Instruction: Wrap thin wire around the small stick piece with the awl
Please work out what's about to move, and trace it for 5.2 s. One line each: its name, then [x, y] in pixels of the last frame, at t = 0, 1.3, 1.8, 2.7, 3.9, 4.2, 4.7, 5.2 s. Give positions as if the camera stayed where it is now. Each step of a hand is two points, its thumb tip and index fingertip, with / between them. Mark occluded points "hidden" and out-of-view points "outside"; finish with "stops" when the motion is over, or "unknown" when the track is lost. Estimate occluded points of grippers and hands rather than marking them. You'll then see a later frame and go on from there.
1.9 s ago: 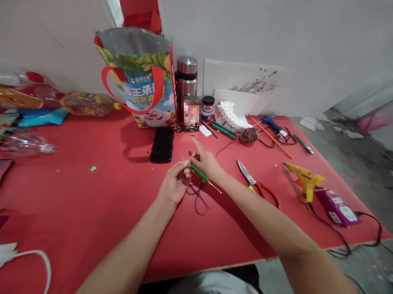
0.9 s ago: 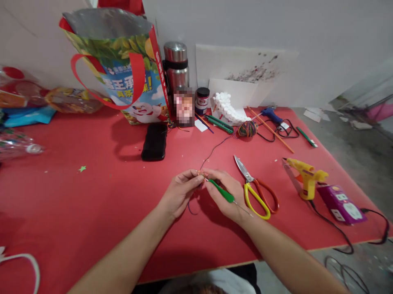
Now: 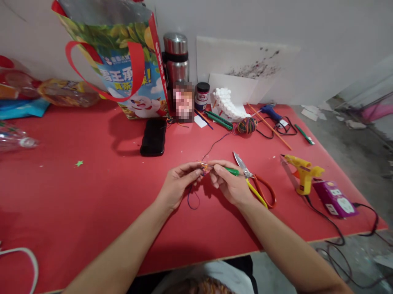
left hand: [203, 171]/[202, 165] [205, 173]/[203, 168] [206, 173]/[202, 173] stops
right hand: [215, 166]/[209, 164] [214, 167]/[209, 163] [206, 177]/[207, 170] [209, 172]/[213, 169] [208, 176]/[212, 171] [208, 176]/[211, 172] stops

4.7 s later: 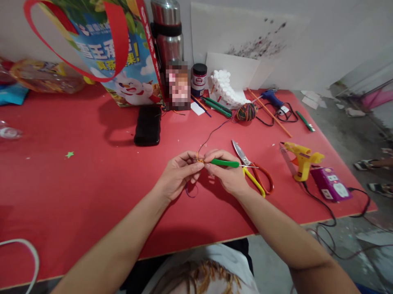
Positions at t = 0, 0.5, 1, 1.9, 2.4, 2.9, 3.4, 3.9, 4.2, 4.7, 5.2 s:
green-handled crochet hook (awl): [225, 163] [227, 165] [228, 167] [239, 167] [238, 160] [243, 163] [240, 162] [241, 162] [240, 163] [230, 168] [224, 171]
right hand: [205, 165]/[207, 162] [207, 165]/[208, 163] [209, 164]/[203, 158] [220, 158]/[211, 160] [221, 155]/[214, 161] [225, 154]/[218, 161] [223, 156]/[216, 163] [224, 155]/[217, 162] [223, 157]/[216, 163] [213, 160]/[206, 156] [207, 165]/[203, 157]

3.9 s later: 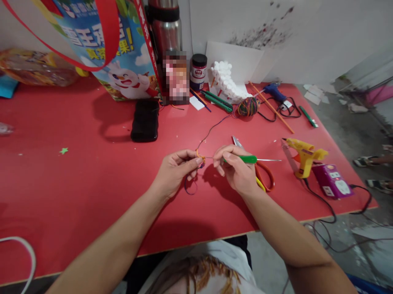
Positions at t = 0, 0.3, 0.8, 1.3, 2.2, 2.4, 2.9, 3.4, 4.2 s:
green-handled crochet hook (awl): [242, 159] [241, 160] [230, 165] [224, 169] [238, 161] [237, 161] [232, 167] [227, 172] [234, 165]
small multicolored yarn piece with trailing strand: [202, 160] [202, 161] [204, 159] [202, 158] [194, 162] [194, 161] [204, 161] [203, 159] [205, 162]
left hand: [203, 160]/[200, 159] [205, 160]/[200, 160] [204, 159]/[201, 161] [204, 160]/[200, 161] [191, 154]/[194, 152] [190, 154]/[193, 151] [202, 158]/[209, 169] [205, 160]/[206, 153] [198, 165]/[205, 169]
right hand: [224, 152]/[217, 159] [223, 153]/[216, 160] [213, 156]/[205, 152] [206, 162]/[203, 153] [216, 156]/[218, 153] [215, 157]/[218, 154] [211, 166]/[211, 163] [206, 165]/[206, 165] [210, 166]/[213, 161]

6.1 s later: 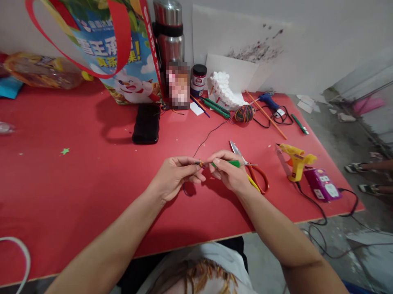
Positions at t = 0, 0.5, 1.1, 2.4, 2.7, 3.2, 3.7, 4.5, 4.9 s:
green-handled crochet hook (awl): [227, 164] [230, 165] [218, 182] [233, 168] [231, 167] [231, 167] [228, 165] [226, 162] [223, 162]
right hand: [213, 160]/[208, 160] [215, 158]/[209, 166] [200, 174]/[197, 171] [213, 165]/[208, 169] [215, 160]/[210, 161] [214, 164]/[208, 161] [212, 164]/[212, 157] [214, 160]/[214, 156] [215, 160]/[209, 157]

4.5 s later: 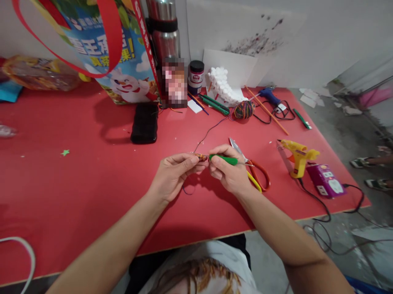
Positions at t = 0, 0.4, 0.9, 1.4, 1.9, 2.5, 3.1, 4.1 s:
green-handled crochet hook (awl): [224, 159] [221, 160] [222, 161] [220, 161] [218, 161] [217, 161] [217, 161] [214, 162]
small multicolored yarn piece with trailing strand: [201, 158] [199, 158] [199, 156] [200, 158] [200, 158] [198, 158] [194, 154] [190, 152]
left hand: [201, 159]/[198, 159] [201, 159]/[195, 156] [198, 157]/[197, 158] [200, 159]/[195, 158] [201, 159]/[194, 157] [199, 159]/[194, 154] [196, 155]/[187, 143] [192, 153]/[186, 141]
right hand: [211, 157]/[212, 154] [213, 157]/[207, 155] [215, 158]/[208, 152] [210, 158]/[205, 153] [210, 158]/[205, 153] [209, 158]/[203, 153] stops

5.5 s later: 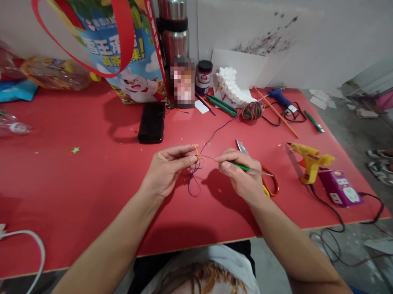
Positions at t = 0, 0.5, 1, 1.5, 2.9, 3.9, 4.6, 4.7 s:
green-handled crochet hook (awl): [236, 166] [242, 166] [243, 166] [243, 169] [245, 164] [248, 167] [229, 163] [230, 163]
small multicolored yarn piece with trailing strand: [198, 158] [201, 170] [203, 176] [204, 181] [204, 167] [204, 174] [208, 163] [208, 163]
left hand: [198, 158]/[196, 146] [203, 172]/[202, 161] [203, 180]/[206, 169] [205, 184]/[208, 174] [204, 169]/[203, 156] [204, 173]/[206, 161] [209, 166]/[203, 146] [210, 165]/[205, 146]
right hand: [223, 162]/[216, 160] [227, 168]/[222, 168] [229, 171]/[223, 172] [230, 174]/[224, 176] [234, 168]/[229, 166] [232, 171]/[229, 169] [226, 157]/[215, 156] [227, 157]/[216, 155]

